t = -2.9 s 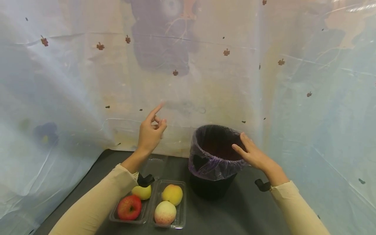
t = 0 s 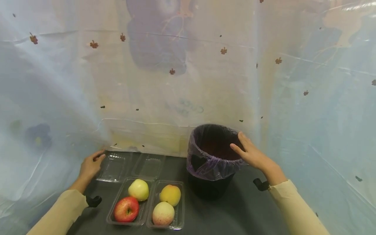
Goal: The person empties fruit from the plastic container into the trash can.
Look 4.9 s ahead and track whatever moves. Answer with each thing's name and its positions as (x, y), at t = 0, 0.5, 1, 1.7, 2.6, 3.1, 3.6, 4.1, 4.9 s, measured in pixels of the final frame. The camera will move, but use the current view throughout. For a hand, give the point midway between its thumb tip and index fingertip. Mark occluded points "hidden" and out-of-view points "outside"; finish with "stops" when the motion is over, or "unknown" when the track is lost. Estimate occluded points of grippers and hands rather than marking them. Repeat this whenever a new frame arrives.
left hand: (100, 153) (97, 156) (96, 159) (109, 163) (120, 190) (120, 193) (122, 192) (121, 190) (116, 189)

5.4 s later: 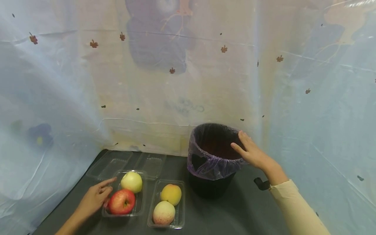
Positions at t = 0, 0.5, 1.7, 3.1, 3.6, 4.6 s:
clear plastic container: (125, 194) (128, 186) (141, 166) (159, 142) (163, 136) (172, 125)
red apple: (122, 202) (124, 194) (138, 173) (156, 149) (161, 142) (171, 131)
yellow-green apple: (132, 182) (133, 175) (145, 154) (161, 131) (164, 124) (171, 115)
left hand: (112, 184) (113, 177) (125, 155) (141, 132) (146, 123) (156, 111)

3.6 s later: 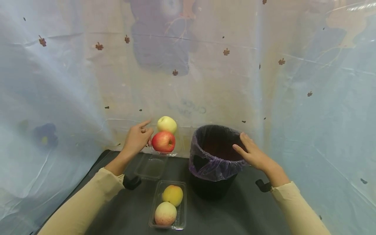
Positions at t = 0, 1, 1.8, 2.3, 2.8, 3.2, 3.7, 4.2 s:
clear plastic container: (165, 136) (174, 126) (179, 121) (183, 119) (186, 118) (189, 117) (190, 117) (195, 118)
red apple: (163, 142) (174, 131) (180, 126) (184, 126) (188, 126) (190, 127) (193, 127) (197, 128)
yellow-green apple: (167, 125) (173, 116) (177, 110) (182, 109) (186, 107) (190, 107) (192, 107) (197, 107)
left hand: (149, 124) (158, 112) (165, 106) (171, 104) (177, 102) (181, 102) (185, 102) (192, 103)

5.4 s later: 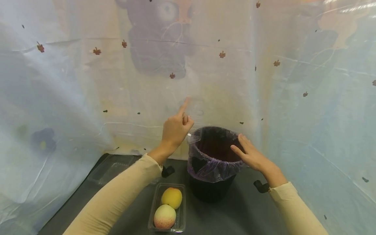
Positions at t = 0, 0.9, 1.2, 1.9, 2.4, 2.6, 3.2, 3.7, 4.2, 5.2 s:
clear plastic container: (192, 122) (162, 138) (158, 148) (146, 172) (136, 185) (131, 192) (123, 201) (117, 198) stops
left hand: (186, 108) (148, 123) (143, 132) (136, 154) (127, 168) (123, 173) (116, 185) (108, 189) (111, 186) (143, 190)

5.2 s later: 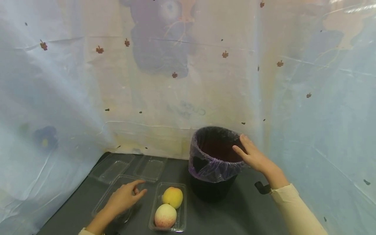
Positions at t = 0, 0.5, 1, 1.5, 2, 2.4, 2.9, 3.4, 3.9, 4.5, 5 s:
clear plastic container: (167, 207) (167, 207) (167, 207) (169, 207) (167, 206) (161, 192) (159, 176) (163, 160) (170, 143) (173, 131) (177, 127)
yellow peach: (172, 197) (172, 197) (172, 197) (174, 197) (171, 195) (166, 182) (161, 165) (163, 147) (169, 131) (171, 121) (175, 118)
pale pinkish peach: (165, 216) (165, 216) (165, 216) (167, 216) (168, 214) (164, 200) (161, 183) (166, 165) (173, 148) (175, 136) (179, 132)
left hand: (144, 189) (151, 194) (155, 197) (157, 196) (154, 190) (147, 179) (141, 162) (144, 144) (149, 127) (153, 115) (159, 112)

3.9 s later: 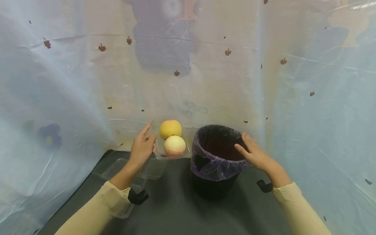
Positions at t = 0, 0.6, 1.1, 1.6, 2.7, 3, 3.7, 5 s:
clear plastic container: (172, 142) (175, 130) (179, 125) (183, 121) (192, 118) (194, 118) (200, 118) (194, 120)
yellow peach: (171, 129) (173, 119) (177, 116) (183, 112) (193, 110) (197, 110) (204, 110) (219, 155)
pale pinkish peach: (175, 146) (177, 134) (181, 130) (186, 127) (194, 128) (196, 128) (201, 127) (230, 158)
left hand: (151, 126) (155, 113) (161, 110) (169, 105) (186, 104) (190, 104) (196, 106) (187, 108)

